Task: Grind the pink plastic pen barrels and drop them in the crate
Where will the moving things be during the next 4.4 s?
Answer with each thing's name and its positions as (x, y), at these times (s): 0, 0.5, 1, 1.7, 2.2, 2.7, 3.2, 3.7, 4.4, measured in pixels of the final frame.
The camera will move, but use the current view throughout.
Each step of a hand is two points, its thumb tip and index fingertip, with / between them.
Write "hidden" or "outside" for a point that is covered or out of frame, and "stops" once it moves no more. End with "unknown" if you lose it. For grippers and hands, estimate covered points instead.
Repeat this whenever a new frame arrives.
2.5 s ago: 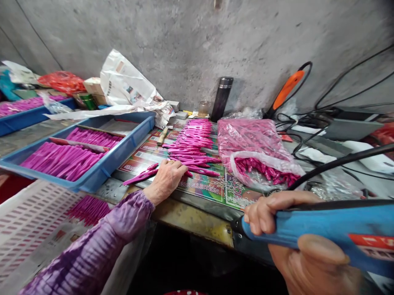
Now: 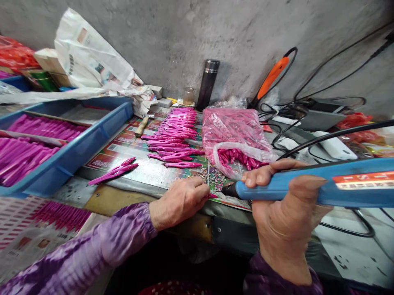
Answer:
blue electric rotary grinder: (320, 184) (327, 184) (335, 190) (335, 196) (331, 198) (335, 200) (339, 200) (340, 202) (341, 205)
right hand: (317, 174)/(281, 168) (355, 182)/(281, 172) (371, 188)/(282, 174) (379, 193)/(288, 178) (382, 200)/(291, 181) (376, 198)/(293, 181) (368, 196)/(290, 179) (373, 203)/(291, 181) (389, 209)/(296, 183)

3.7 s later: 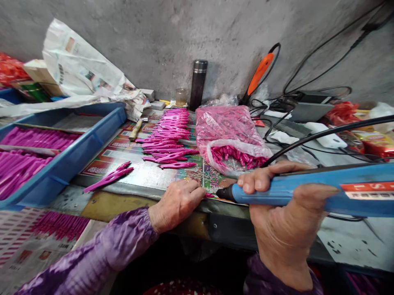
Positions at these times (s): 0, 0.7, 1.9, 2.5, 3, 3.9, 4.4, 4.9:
blue electric rotary grinder: (314, 188) (315, 191) (328, 220) (274, 262) (247, 275) outside (216, 285) (210, 267)
pink plastic pen barrel: (207, 195) (207, 195) (199, 195) (173, 238) (174, 265) (183, 249) (184, 243) (187, 241)
left hand: (203, 193)/(201, 198) (203, 194)/(200, 199) (198, 196)/(198, 202) (184, 238)/(179, 245) (188, 245)/(187, 249) (195, 234)/(190, 244) (194, 236)/(190, 245) (191, 237)/(191, 244)
right hand: (337, 186)/(274, 173) (349, 190)/(279, 175) unknown

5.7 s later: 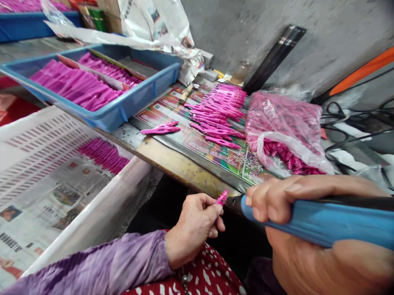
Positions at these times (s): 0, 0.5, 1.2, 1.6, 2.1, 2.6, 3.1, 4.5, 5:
blue electric rotary grinder: (339, 223) (331, 218) (377, 239) outside outside outside outside outside outside
pink plastic pen barrel: (218, 206) (218, 205) (177, 146) (173, 130) hidden hidden hidden hidden hidden
pink plastic pen barrel: hidden hidden hidden hidden hidden hidden (234, 135) (238, 188) (242, 188)
left hand: (220, 206)/(220, 211) (223, 205)/(220, 210) (176, 147)/(176, 150) (174, 131)/(175, 133) (223, 132)/(220, 132) (226, 131)/(223, 133) (232, 137)/(231, 137) (236, 188)/(232, 195) (235, 189)/(243, 185)

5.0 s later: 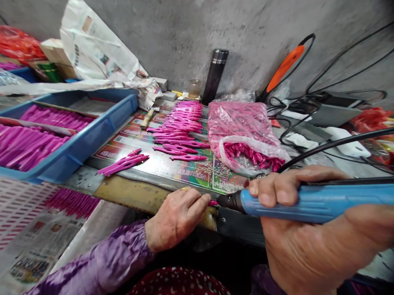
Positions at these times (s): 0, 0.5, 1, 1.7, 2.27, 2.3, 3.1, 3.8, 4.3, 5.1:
blue electric rotary grinder: (317, 203) (319, 197) (310, 190) (314, 198) (317, 205) (317, 205) (317, 205) (318, 208) (318, 208) (330, 212)
left hand: (204, 205)/(211, 199) (204, 208)/(213, 202) (205, 209)/(211, 203) (206, 209)/(211, 204) (205, 208)/(207, 209) (205, 208)/(207, 209) (204, 208)/(210, 200) stops

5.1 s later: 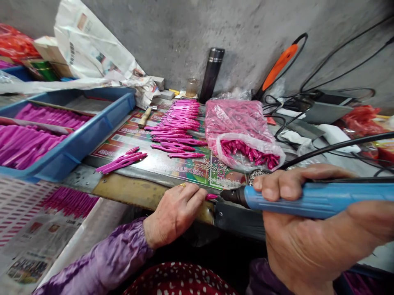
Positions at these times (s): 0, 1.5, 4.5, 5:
blue electric rotary grinder: (317, 198) (259, 259) hidden hidden
pink plastic pen barrel: (208, 197) (184, 235) (191, 220) (173, 217)
left hand: (200, 198)/(207, 196) (200, 223)/(191, 230) (194, 222)/(192, 231) (174, 217)/(176, 224)

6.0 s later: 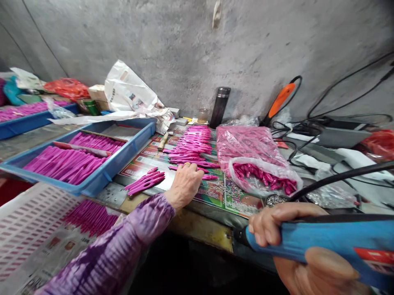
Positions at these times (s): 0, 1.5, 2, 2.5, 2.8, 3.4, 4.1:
blue electric rotary grinder: (326, 243) (314, 206) (314, 217) (311, 222) (310, 221) (330, 224) (340, 210)
pink plastic pen barrel: hidden (198, 197) (220, 221) (218, 223) (219, 222) (223, 222) (223, 222)
left hand: (199, 178)/(199, 179) (205, 198)/(207, 200) (216, 219)/(215, 226) (216, 223)/(215, 231) (217, 222)/(219, 221) (214, 227)/(221, 220) (216, 228)/(222, 221)
right hand: (326, 247)/(281, 229) (297, 194)/(277, 187) (359, 213)/(297, 201) outside/(301, 207) outside/(299, 205) outside/(319, 215) (314, 193)/(303, 191)

